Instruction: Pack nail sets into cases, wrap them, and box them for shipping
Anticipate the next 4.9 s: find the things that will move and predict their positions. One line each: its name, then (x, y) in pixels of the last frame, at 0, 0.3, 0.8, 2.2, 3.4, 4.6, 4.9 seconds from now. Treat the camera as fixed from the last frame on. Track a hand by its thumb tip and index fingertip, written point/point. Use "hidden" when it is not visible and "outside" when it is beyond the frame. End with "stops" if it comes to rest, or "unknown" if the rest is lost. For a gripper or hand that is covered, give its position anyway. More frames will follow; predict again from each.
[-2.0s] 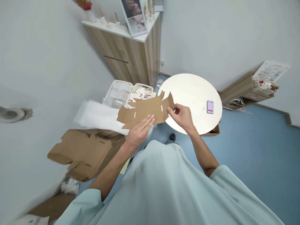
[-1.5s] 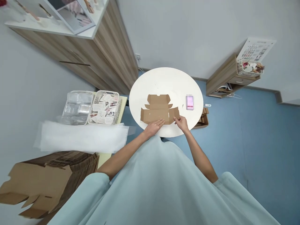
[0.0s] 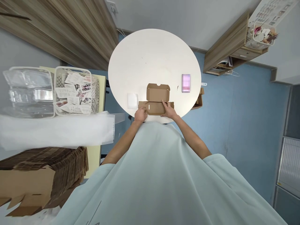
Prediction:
white foam-wrapped case: (133, 101) (133, 101) (133, 101) (133, 101) (133, 101) (144, 101) (159, 107)
left hand: (145, 113)/(147, 110) (146, 109)/(147, 103) (143, 109)/(142, 109) (148, 110)/(147, 111) (149, 112)/(148, 113) (139, 103)/(137, 97) (151, 106)/(153, 100)
right hand: (161, 116)/(162, 100) (161, 113)/(162, 100) (162, 113)/(162, 100) (172, 109)/(174, 106) (166, 109)/(166, 110) (164, 107)/(165, 104) (158, 107)/(160, 104)

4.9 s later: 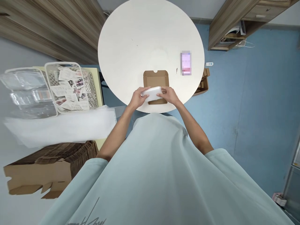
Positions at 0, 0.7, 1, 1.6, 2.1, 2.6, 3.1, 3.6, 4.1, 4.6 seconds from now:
brown cardboard mailer box: (157, 85) (157, 87) (157, 87) (157, 88) (157, 85) (157, 91) (158, 93) stops
left hand: (148, 94)/(149, 87) (154, 98)/(155, 94) (156, 98)/(157, 94) (147, 80)/(141, 76) (150, 81)/(142, 71) (152, 96)/(147, 85) (149, 102)/(150, 96) (148, 104)/(151, 100) (149, 103)/(149, 99) (151, 100)/(151, 99)
right hand: (155, 94)/(157, 91) (162, 97)/(163, 97) (162, 96)/(163, 97) (162, 80)/(165, 81) (160, 79)/(165, 71) (165, 96)/(166, 85) (169, 101)/(167, 97) (167, 103)/(166, 100) (167, 102)/(167, 98) (164, 97)/(165, 96)

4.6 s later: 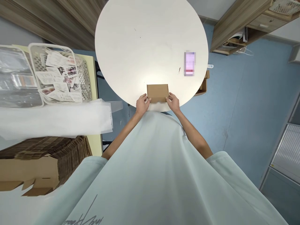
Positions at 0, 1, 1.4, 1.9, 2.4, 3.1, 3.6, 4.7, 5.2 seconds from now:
brown cardboard mailer box: (157, 93) (157, 97) (157, 96) (158, 99) (162, 101) (178, 114) (192, 119) (225, 97) (226, 82)
left hand: (150, 99)/(150, 97) (149, 95)/(148, 93) (149, 95)/(148, 93) (149, 102)/(147, 100) (156, 107)/(153, 103) (170, 119)/(167, 115) (182, 122)/(181, 118) (218, 106)/(212, 101) (224, 86)/(221, 85)
right hand: (164, 96)/(165, 95) (167, 94)/(165, 92) (167, 94)/(166, 92) (166, 100)/(166, 98) (170, 105)/(169, 103) (187, 122)/(186, 115) (202, 129)/(201, 123) (229, 103)/(229, 103) (222, 88)/(226, 87)

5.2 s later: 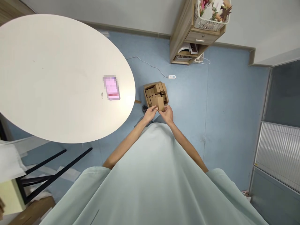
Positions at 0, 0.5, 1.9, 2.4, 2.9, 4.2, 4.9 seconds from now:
brown cardboard mailer box: (159, 104) (154, 96) (152, 90) (153, 88) (153, 88) hidden hidden
left hand: (159, 108)/(158, 106) (155, 101)/(155, 99) (152, 94)/(152, 93) (155, 95)/(155, 95) (155, 94)/(155, 94) (54, 190)/(65, 174) outside
right hand: (158, 110)/(163, 108) (155, 103)/(156, 103) (152, 95)/(153, 94) (156, 95)/(155, 94) (164, 98)/(161, 97) (68, 170)/(75, 160) outside

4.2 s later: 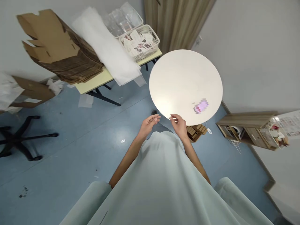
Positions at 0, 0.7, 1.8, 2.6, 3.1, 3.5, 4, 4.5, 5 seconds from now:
press-on nail set card: hidden hidden hidden (155, 57) (169, 71) (168, 69) (164, 65) (160, 59) (158, 58)
left hand: (158, 118)/(160, 115) (130, 68)/(132, 72) (131, 53)/(136, 56) (151, 52)/(152, 55) (166, 68)/(169, 72) (166, 69)/(168, 73) (160, 67)/(163, 65) (154, 55)/(158, 60) (155, 50)/(160, 65)
right hand: (170, 117)/(169, 115) (150, 79)/(150, 81) (142, 68)/(145, 75) (159, 52)/(160, 61) (178, 67)/(174, 73) (173, 63)/(173, 69) (169, 60)/(167, 69) (166, 52)/(165, 64) (163, 51)/(162, 62)

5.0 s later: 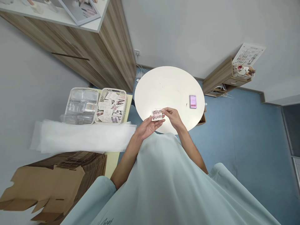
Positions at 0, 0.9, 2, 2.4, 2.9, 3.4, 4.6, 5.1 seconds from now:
press-on nail set card: (158, 115) (157, 112) (157, 117) (159, 116) (159, 118) (158, 117) (160, 118) (166, 119)
left hand: (153, 114)/(160, 115) (157, 116)/(153, 111) (154, 111)/(157, 117) (157, 117)/(155, 110) (156, 116)/(156, 111) (157, 115)/(157, 110) (156, 116)/(155, 117) (164, 122)/(159, 118)
right hand: (161, 110)/(161, 113) (160, 109)/(161, 112) (160, 116)/(162, 118) (163, 118)/(165, 118) (163, 120)/(164, 120) (161, 120)/(163, 121) (166, 118)/(165, 120) (171, 115)/(170, 116)

